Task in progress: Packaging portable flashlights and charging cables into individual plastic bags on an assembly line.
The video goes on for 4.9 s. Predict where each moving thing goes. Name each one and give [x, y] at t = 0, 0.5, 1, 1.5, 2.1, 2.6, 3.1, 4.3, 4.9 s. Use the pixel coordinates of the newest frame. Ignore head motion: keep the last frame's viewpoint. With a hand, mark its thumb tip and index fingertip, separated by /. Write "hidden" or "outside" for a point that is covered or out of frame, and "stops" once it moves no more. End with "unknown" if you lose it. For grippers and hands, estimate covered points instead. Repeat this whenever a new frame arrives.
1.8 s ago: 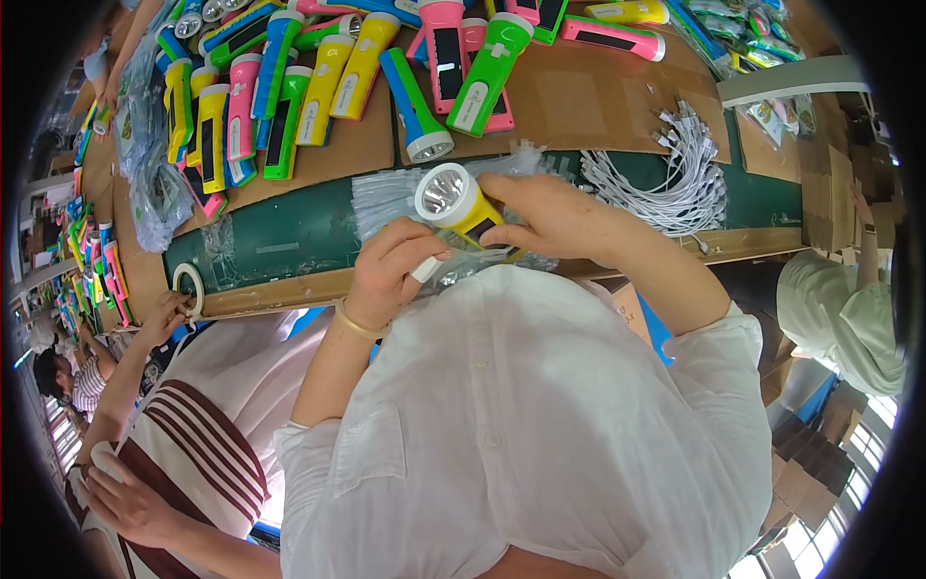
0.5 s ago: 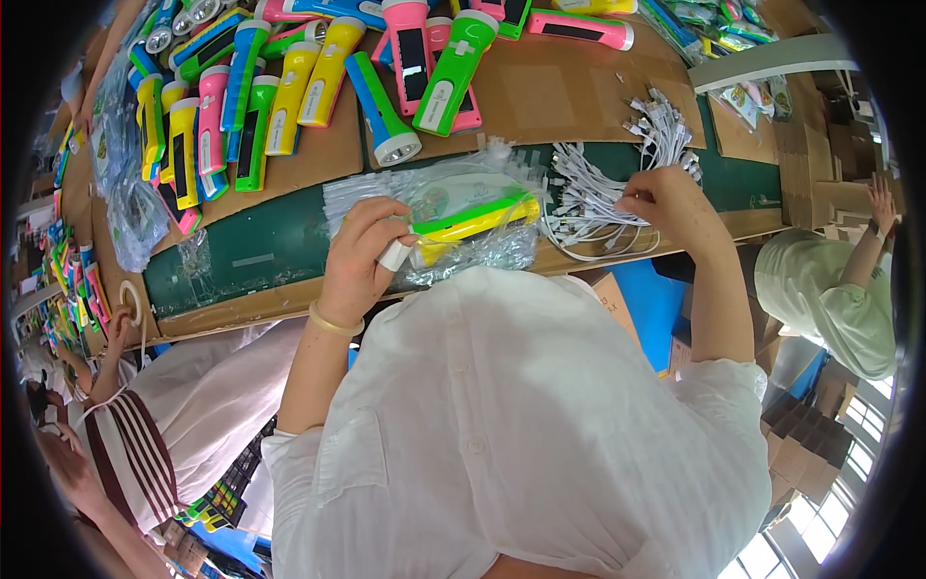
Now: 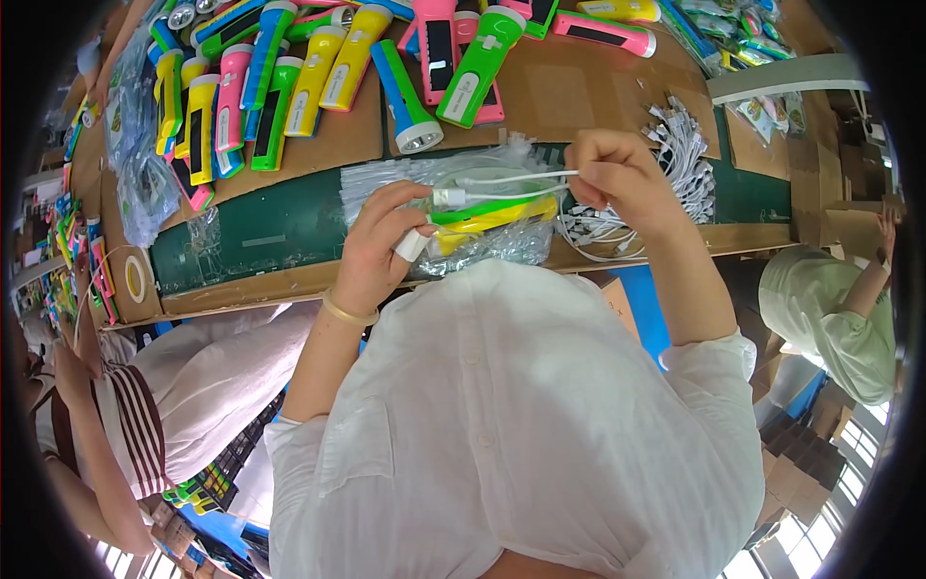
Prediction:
yellow and green flashlight: [489, 220] [461, 224] [477, 229] [604, 65] hidden hidden hidden hidden hidden
yellow and green flashlight: [479, 67] [479, 67] [479, 67] [479, 67] [479, 67] [479, 67] [479, 67] [428, 183] [446, 241]
clear plastic bag: [489, 217] [461, 231] [468, 230] [606, 56] hidden hidden hidden hidden hidden
clear plastic bag: hidden hidden hidden [471, 215] [465, 222] [447, 230] [456, 227] [460, 249] [456, 234]
white charging cable: [524, 182] [448, 210] hidden hidden hidden hidden hidden hidden hidden
left hand: [429, 231]/[422, 220] [402, 230]/[397, 217] [388, 239]/[389, 232] [398, 203]/[394, 188] [410, 216]/[407, 203] [371, 231]/[364, 221] [378, 244]/[384, 232] [410, 254]/[414, 238] [409, 236]/[409, 227]
right hand: [589, 172]/[602, 186] [476, 214]/[486, 203] [495, 211]/[500, 200] [676, 49]/[668, 52] [443, 202]/[434, 191] [415, 215]/[390, 214] [461, 190]/[456, 178] [445, 217]/[427, 151] [492, 231]/[466, 206]

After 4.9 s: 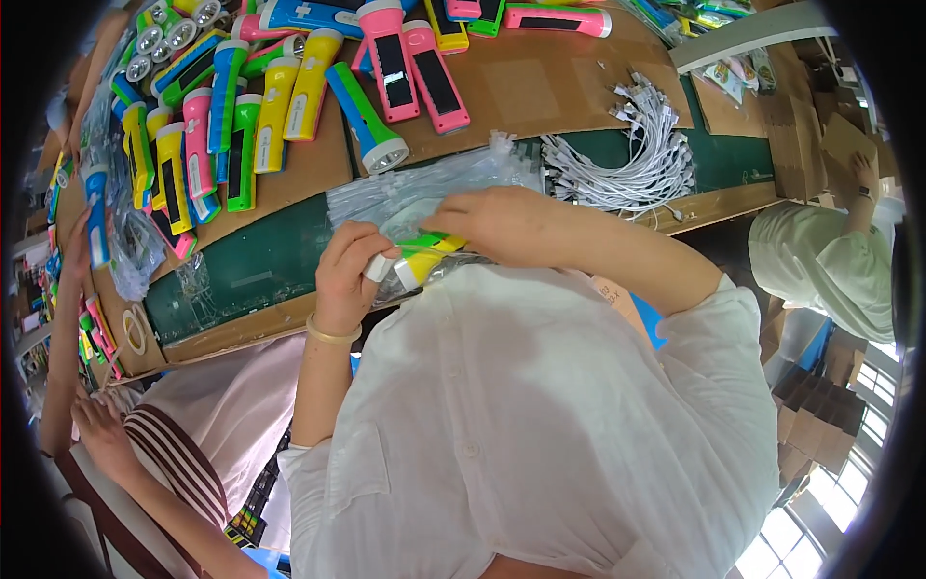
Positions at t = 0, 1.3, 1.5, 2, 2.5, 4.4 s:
yellow and green flashlight: [427, 255] [448, 239] [445, 239] [413, 265] [434, 250] hidden
clear plastic bag: [437, 246] [454, 228] [451, 228] [435, 258] [438, 246] hidden
left hand: [390, 256]/[388, 247] [390, 262]/[377, 255] [387, 262]/[374, 253] [369, 259]/[363, 251] [351, 273]/[347, 267] [359, 258]/[353, 246]
right hand: [472, 238]/[441, 217] [511, 156]/[531, 163] [487, 171]/[515, 168] [402, 245]/[404, 238] [470, 216]/[472, 204] [397, 245]/[372, 243]

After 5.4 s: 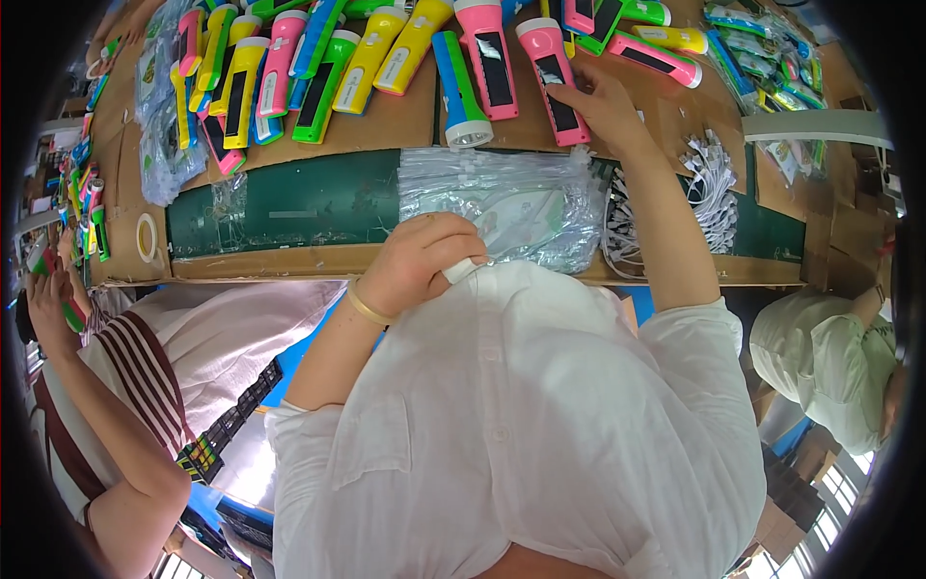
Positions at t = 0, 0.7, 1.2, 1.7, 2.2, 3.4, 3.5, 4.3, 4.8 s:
pink and blue flashlight: [554, 83] [507, 248] [535, 226] [536, 228] [532, 226] [493, 248] [491, 248] [519, 197] [556, 171]
clear plastic bag: [521, 229] [510, 256] [532, 224] [531, 225] [529, 222] [499, 246] [497, 246] [513, 189] [534, 163]
white charging cable: [651, 156] [651, 156] [673, 159] [584, 184] [712, 147] hidden hidden hidden hidden
white charging cable: hidden hidden hidden [584, 157] [595, 132] [595, 132] [595, 132] [691, 160] hidden
left hand: [463, 262]/[478, 256] [484, 250]/[483, 239] [468, 226]/[462, 215] [467, 227]/[464, 218] [470, 229]/[464, 219] [443, 230]/[451, 216] [438, 231]/[445, 218] [412, 224]/[412, 219] [430, 205]/[427, 188]
right hand: [543, 89]/[551, 62] [550, 243]/[531, 222] [682, 180]/[686, 177] [621, 182]/[635, 209] [742, 167]/[742, 200] [470, 233]/[469, 211] [483, 234]/[484, 216] [698, 154]/[700, 143] [594, 143]/[590, 128]

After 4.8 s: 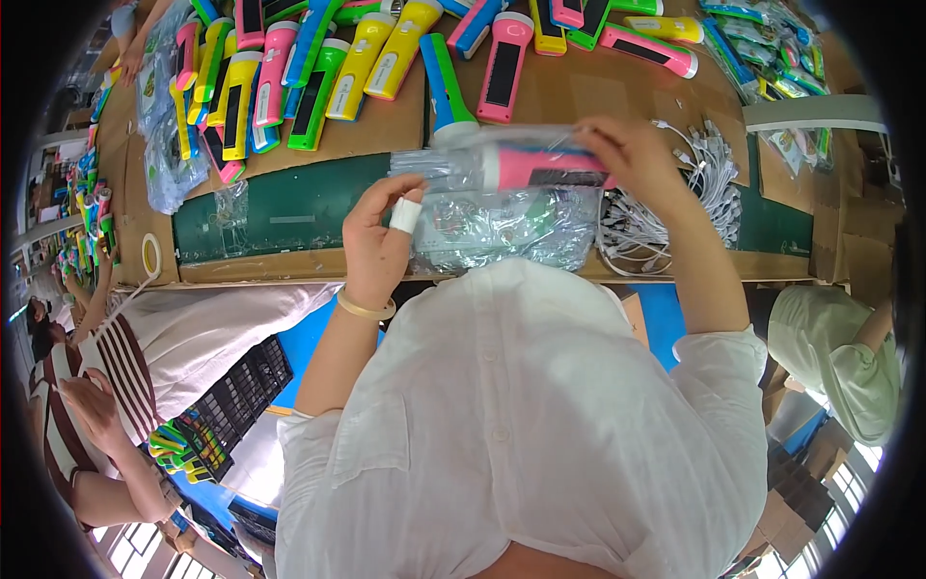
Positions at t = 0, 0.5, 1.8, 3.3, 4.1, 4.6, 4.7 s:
blue and green flashlight: [446, 88] [446, 88] [446, 88] [497, 200] [516, 229] stops
clear plastic bag: hidden [511, 215] [479, 229] [501, 250] [520, 225] stops
white charging cable: hidden hidden hidden hidden [689, 174] [725, 120] [760, 98]
left hand: [422, 203]/[419, 187] [443, 189]/[447, 172] [409, 216]/[405, 206] [452, 248]/[453, 238] [449, 224]/[444, 213] [442, 232]/[434, 222] [444, 231]/[436, 222]
right hand: [589, 137]/[585, 122] [747, 27]/[743, 14] [463, 209]/[436, 204] [510, 231]/[502, 187] [684, 210]/[684, 209] [754, 152]/[750, 146] [769, 131]/[757, 125]

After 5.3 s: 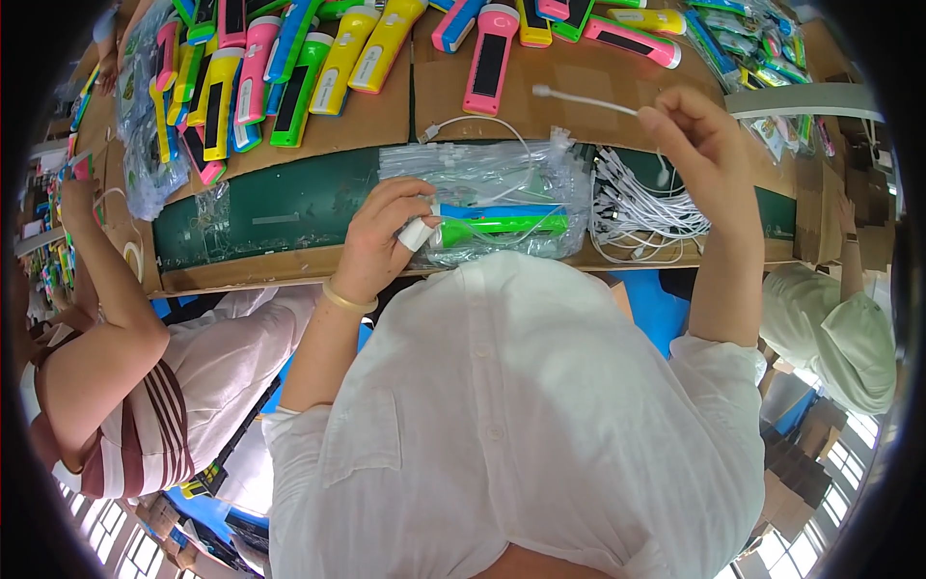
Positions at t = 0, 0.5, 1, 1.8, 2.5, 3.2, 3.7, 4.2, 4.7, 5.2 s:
blue and green flashlight: [499, 224] [501, 223] [499, 224] [453, 238] [497, 227] [490, 224] hidden hidden hidden hidden
clear plastic bag: [501, 220] [501, 220] [500, 221] [471, 239] [488, 226] [481, 225] hidden hidden hidden hidden
clear plastic bag: hidden hidden hidden hidden hidden hidden [504, 209] [498, 216] [480, 217] [476, 226]
white charging cable: [615, 107] [523, 194] [528, 200] [498, 211] [475, 219] [473, 212] hidden hidden hidden hidden
white charging cable: [502, 123] [502, 123] [502, 123] [502, 123] [520, 122] [636, 122] stops
left hand: [433, 222]/[426, 212] [431, 225]/[426, 215] [429, 233]/[426, 224] [413, 223]/[413, 212] [392, 223]/[389, 218] [389, 204]/[392, 203] [435, 185]/[441, 168] [442, 201]/[449, 180] [410, 212]/[409, 198] [412, 218]/[410, 209]
right hand: [642, 116]/[648, 125] [562, 179]/[577, 184] [554, 198]/[577, 200] [430, 227]/[436, 213] [544, 135]/[553, 119] [534, 212]/[531, 192] [800, 26]/[794, 26] [481, 186]/[474, 170] [485, 192]/[486, 184] [455, 212]/[435, 205]

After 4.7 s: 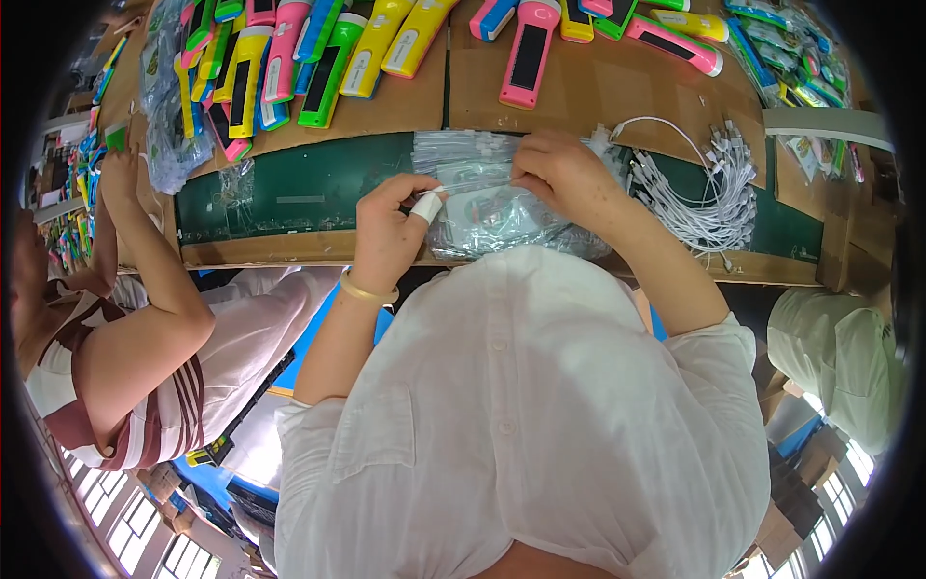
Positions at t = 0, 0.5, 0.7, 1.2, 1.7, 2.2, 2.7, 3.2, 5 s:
pink and yellow flashlight: [528, 54] [528, 54] [528, 54] [530, 52] [555, 125] [532, 237] [560, 213] [556, 216] hidden
clear plastic bag: [509, 211] [504, 220] [508, 222] [541, 219] [541, 234] [533, 243] [558, 207] [555, 210] hidden
white charging cable: [671, 126] [671, 126] [671, 126] [671, 126] [671, 126] [671, 126] [664, 123] [692, 97] hidden
left hand: [439, 200]/[438, 186] [440, 207]/[439, 197] [450, 213]/[453, 199] [475, 255]/[500, 253] [492, 241]/[501, 232] [510, 232]/[515, 222] [492, 210]/[488, 200] [488, 211]/[483, 202] [477, 166]/[477, 149]
right hand: [517, 186]/[518, 178] [484, 204]/[465, 195] [490, 206]/[477, 197] [527, 60]/[569, 27] [545, 154]/[541, 103] [567, 231]/[542, 206] [679, 125]/[682, 119] [744, 136]/[741, 135] unknown

